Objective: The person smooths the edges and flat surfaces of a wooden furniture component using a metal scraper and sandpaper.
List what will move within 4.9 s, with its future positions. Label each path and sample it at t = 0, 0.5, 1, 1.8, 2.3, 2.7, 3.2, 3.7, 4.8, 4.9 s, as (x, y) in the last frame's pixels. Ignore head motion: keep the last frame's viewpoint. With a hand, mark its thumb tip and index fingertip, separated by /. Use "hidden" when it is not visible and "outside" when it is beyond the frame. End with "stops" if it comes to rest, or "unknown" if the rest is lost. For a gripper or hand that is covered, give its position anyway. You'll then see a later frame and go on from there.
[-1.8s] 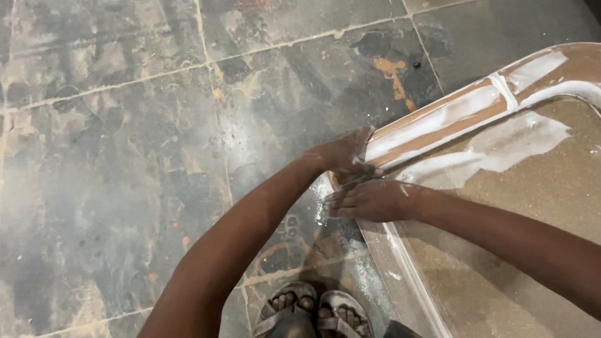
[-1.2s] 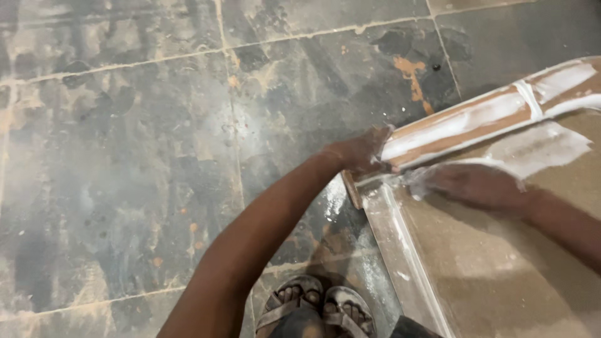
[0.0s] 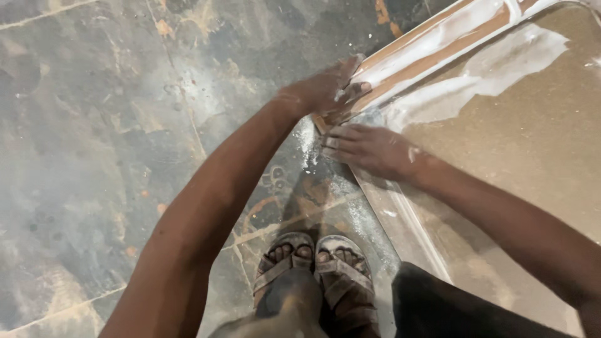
folded blue-gray sandpaper: (362, 122) (400, 6) outside outside (363, 9) (417, 37) (425, 57) (384, 140) (375, 147) (385, 137)
left hand: (370, 87)/(358, 53) (403, 53)/(399, 0) (434, 115)/(477, 74) (333, 18)/outside (357, 50)/(331, 28) (398, 73)/(380, 37) (403, 90)/(400, 54) (370, 139)/(389, 126) (345, 88)/(338, 86) (345, 88)/(338, 81)
right hand: (349, 156)/(324, 146) (411, 14)/outside outside outside (146, 121)/(145, 85) (105, 146)/(88, 87) (43, 126)/(1, 87) (377, 150)/(360, 109) (383, 143)/(371, 128) (385, 146)/(373, 131)

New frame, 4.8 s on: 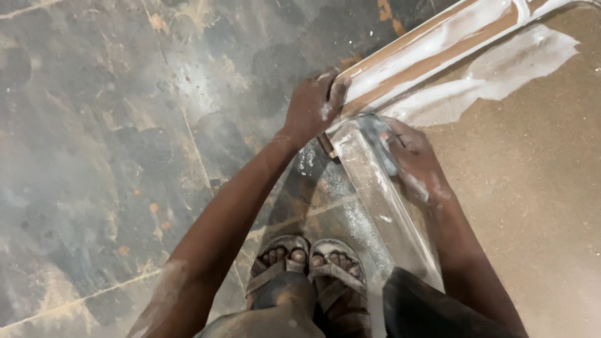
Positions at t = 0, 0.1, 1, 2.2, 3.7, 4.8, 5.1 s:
folded blue-gray sandpaper: (376, 139) (385, 129) (398, 150) (364, 129) hidden hidden hidden
left hand: (345, 81)/(340, 79) (346, 81)/(339, 74) (344, 84)/(337, 78) (341, 84)/(339, 86) (557, 240)/outside (587, 278)/outside (518, 168)/(559, 177)
right hand: (383, 135)/(372, 121) (385, 138)/(373, 123) (391, 158)/(405, 150) (368, 140)/(359, 129) unknown

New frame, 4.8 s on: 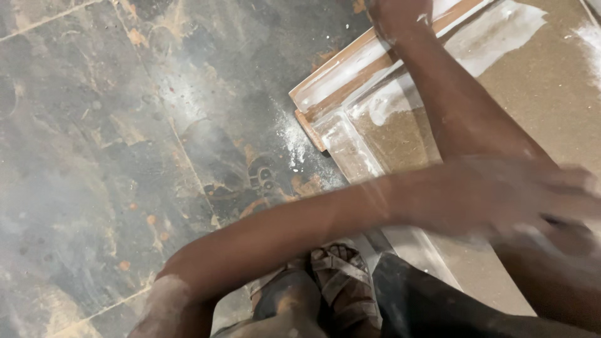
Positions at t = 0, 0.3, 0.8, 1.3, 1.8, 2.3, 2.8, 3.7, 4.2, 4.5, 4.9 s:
folded blue-gray sandpaper: hidden hidden hidden (305, 71) (301, 69) (302, 68) (341, 135) (335, 125) (355, 127) (356, 129) (357, 111)
left hand: (549, 247)/(590, 212) (483, 154)/(520, 158) (466, 171)/(491, 178) (459, 225)/(498, 241) (470, 246)/(507, 262) (460, 229)/(502, 249) (286, 139)/(297, 113) (310, 128)/(321, 98) (321, 129)/(334, 101) (316, 84)/(310, 62) (319, 63)/(314, 78)
right hand: outside/(382, 7) (380, 4)/(387, 14) (358, 17)/(359, 18) (308, 91)/(302, 77) (307, 87)/(300, 72) (305, 85)/(303, 72) (340, 150)/(338, 135) (347, 135)/(341, 119) (356, 128)/(351, 115) (360, 128)/(359, 121) (363, 121)/(354, 113)

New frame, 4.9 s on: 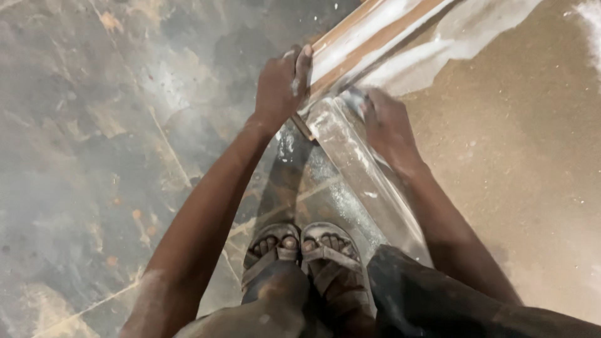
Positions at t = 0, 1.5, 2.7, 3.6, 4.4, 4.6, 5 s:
folded blue-gray sandpaper: (353, 101) (338, 104) (423, 65) (320, 63) (250, 110) (260, 105) (293, 71)
left hand: (306, 53)/(303, 68) (302, 59)/(300, 72) outside outside outside outside outside
right hand: (360, 113)/(350, 104) (352, 105)/(346, 104) (414, 65)/(421, 64) (283, 86)/(324, 70) (243, 126)/(267, 93) (247, 132)/(276, 101) (259, 94)/(305, 68)

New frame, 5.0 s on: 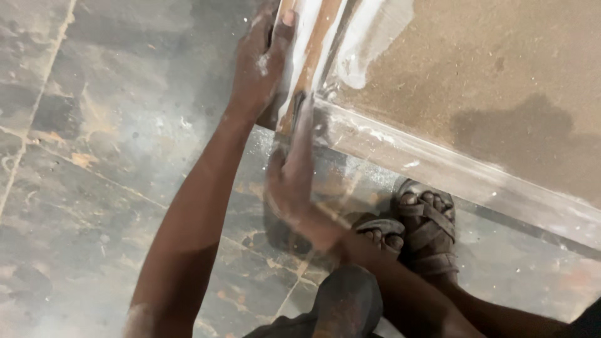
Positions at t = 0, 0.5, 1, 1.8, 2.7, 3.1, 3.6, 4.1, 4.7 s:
folded blue-gray sandpaper: (298, 113) hidden hidden (333, 3) (348, 10) outside outside outside hidden
left hand: (283, 19)/(284, 0) outside outside outside outside outside outside outside outside
right hand: (282, 150)/(309, 104) (254, 111)/(295, 67) outside (290, 38)/outside (338, 22)/outside outside outside outside (364, 12)/(338, 3)

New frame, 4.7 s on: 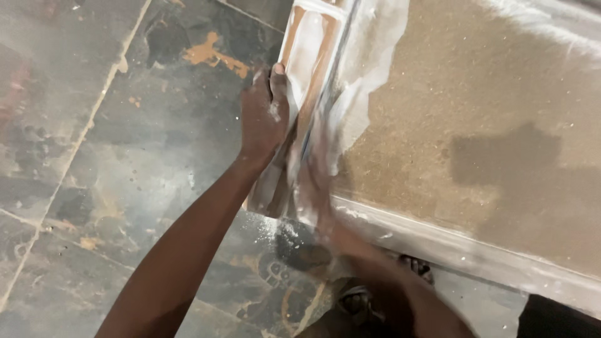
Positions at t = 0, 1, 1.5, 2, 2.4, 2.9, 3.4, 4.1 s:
folded blue-gray sandpaper: hidden (330, 144) (331, 119) (333, 95) (334, 77) (323, 139) (313, 151) hidden
left hand: (278, 69)/(278, 87) (300, 163)/(322, 169) (328, 122)/(322, 127) (307, 128)/(305, 129) (296, 134)/(314, 131) (302, 181)/(316, 168) (278, 189)/(306, 186) (288, 73)/(333, 71)
right hand: (335, 125)/(318, 110) (374, 131)/(370, 116) (383, 117)/(401, 97) (375, 121)/(403, 99) (362, 131)/(391, 101) (368, 125)/(401, 100) (370, 126)/(396, 102) (363, 129)/(382, 103)

